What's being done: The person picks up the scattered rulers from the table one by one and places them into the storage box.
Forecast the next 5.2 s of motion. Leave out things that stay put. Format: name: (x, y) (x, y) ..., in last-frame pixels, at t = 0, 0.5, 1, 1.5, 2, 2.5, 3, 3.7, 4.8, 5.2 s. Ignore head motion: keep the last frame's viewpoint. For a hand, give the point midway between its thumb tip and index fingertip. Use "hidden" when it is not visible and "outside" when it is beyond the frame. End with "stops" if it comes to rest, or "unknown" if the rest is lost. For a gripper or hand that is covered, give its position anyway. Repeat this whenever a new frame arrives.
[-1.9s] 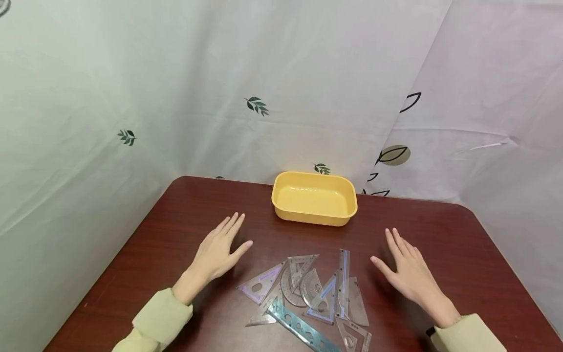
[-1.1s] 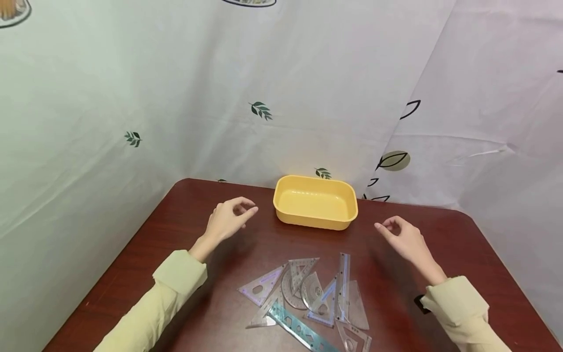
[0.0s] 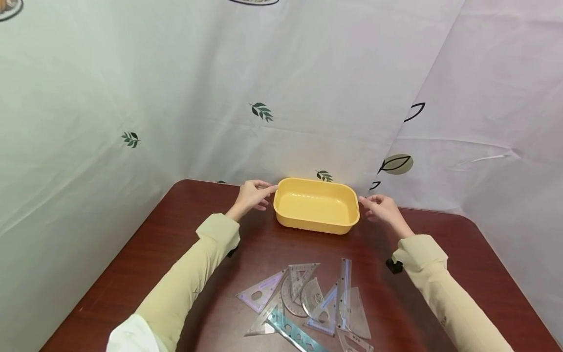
yellow plastic storage box: (317, 205) (316, 205) (317, 206) (317, 211) (317, 217) (317, 222) (317, 226) stops
left hand: (270, 187) (275, 192) (274, 195) (273, 201) (273, 206) (271, 211) (271, 215) stops
right hand: (362, 202) (357, 203) (355, 204) (356, 209) (357, 214) (358, 219) (358, 224) (360, 224) (351, 265) (345, 276)

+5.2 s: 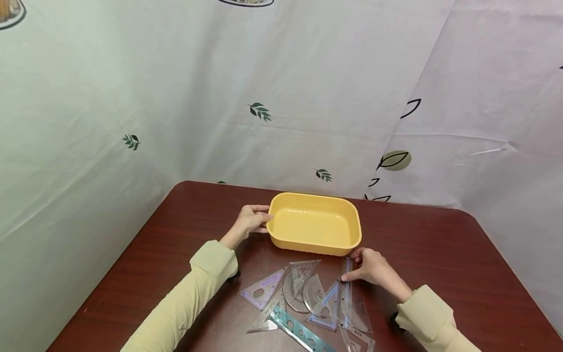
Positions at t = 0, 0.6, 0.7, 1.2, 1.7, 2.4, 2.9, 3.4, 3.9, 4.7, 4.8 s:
clear straight ruler with blue stripe: (346, 290) (346, 291) (347, 290) (353, 285) (363, 291) (337, 241) (318, 218) (312, 223) (313, 230) stops
right hand: (345, 272) (348, 275) (349, 274) (353, 263) (356, 260) (342, 217) (333, 204) (326, 214) (325, 225) (326, 228) (326, 223)

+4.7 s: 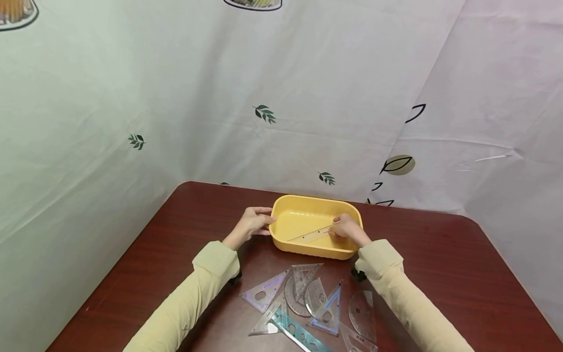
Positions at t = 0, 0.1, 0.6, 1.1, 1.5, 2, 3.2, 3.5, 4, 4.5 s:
teal stencil ruler: (304, 337) (304, 337) (304, 337) (304, 337) (304, 337) (304, 337) (303, 336) (303, 336) (302, 340) (307, 321)
right hand: (329, 231) (329, 226) (324, 231) (320, 264) (315, 304) (303, 347) outside outside (302, 349) (305, 323)

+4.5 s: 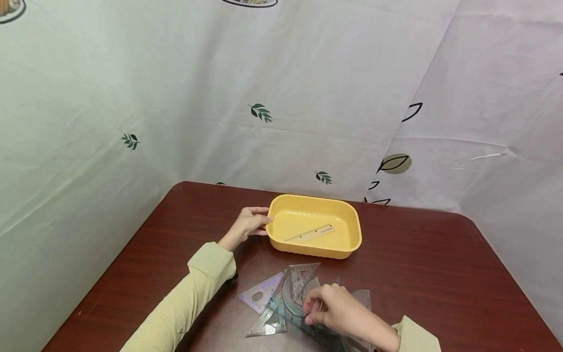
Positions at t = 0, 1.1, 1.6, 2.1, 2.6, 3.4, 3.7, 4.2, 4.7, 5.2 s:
teal stencil ruler: (304, 322) (313, 232) (314, 227) (314, 237) stops
right hand: (302, 324) (310, 230) (307, 223) (307, 233) (311, 241) (311, 241) (311, 241) (312, 242) (315, 249) (315, 272)

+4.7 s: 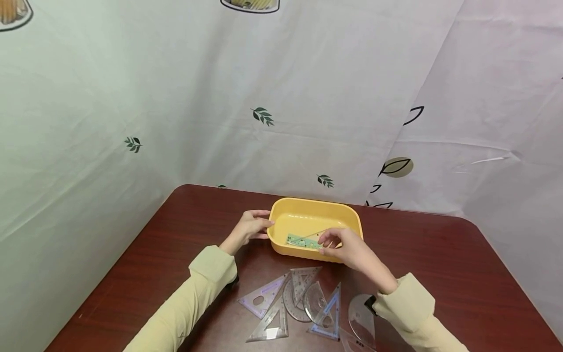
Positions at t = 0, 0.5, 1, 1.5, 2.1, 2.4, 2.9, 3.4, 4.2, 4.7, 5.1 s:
blue-edged triangle ruler: (328, 319) (328, 319) (328, 319) (328, 319) (327, 318) (327, 317) (330, 317) (333, 316) (318, 279) (315, 256) (314, 235)
right hand: (317, 252) (317, 276) (322, 297) (325, 312) (327, 318) (327, 318) (328, 315) (331, 309) (323, 273) (320, 248) (320, 231)

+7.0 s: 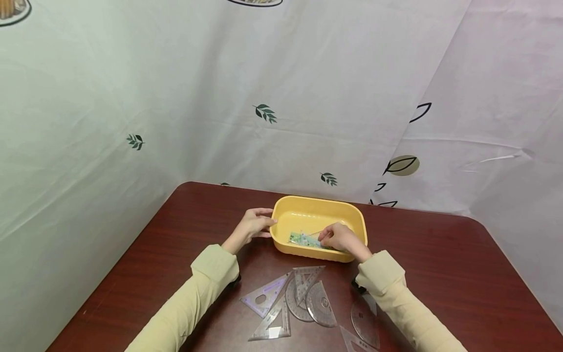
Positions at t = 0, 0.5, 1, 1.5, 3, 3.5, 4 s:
right hand: (318, 245) (314, 239) (308, 239) (289, 249) (256, 297) (256, 292) (258, 302)

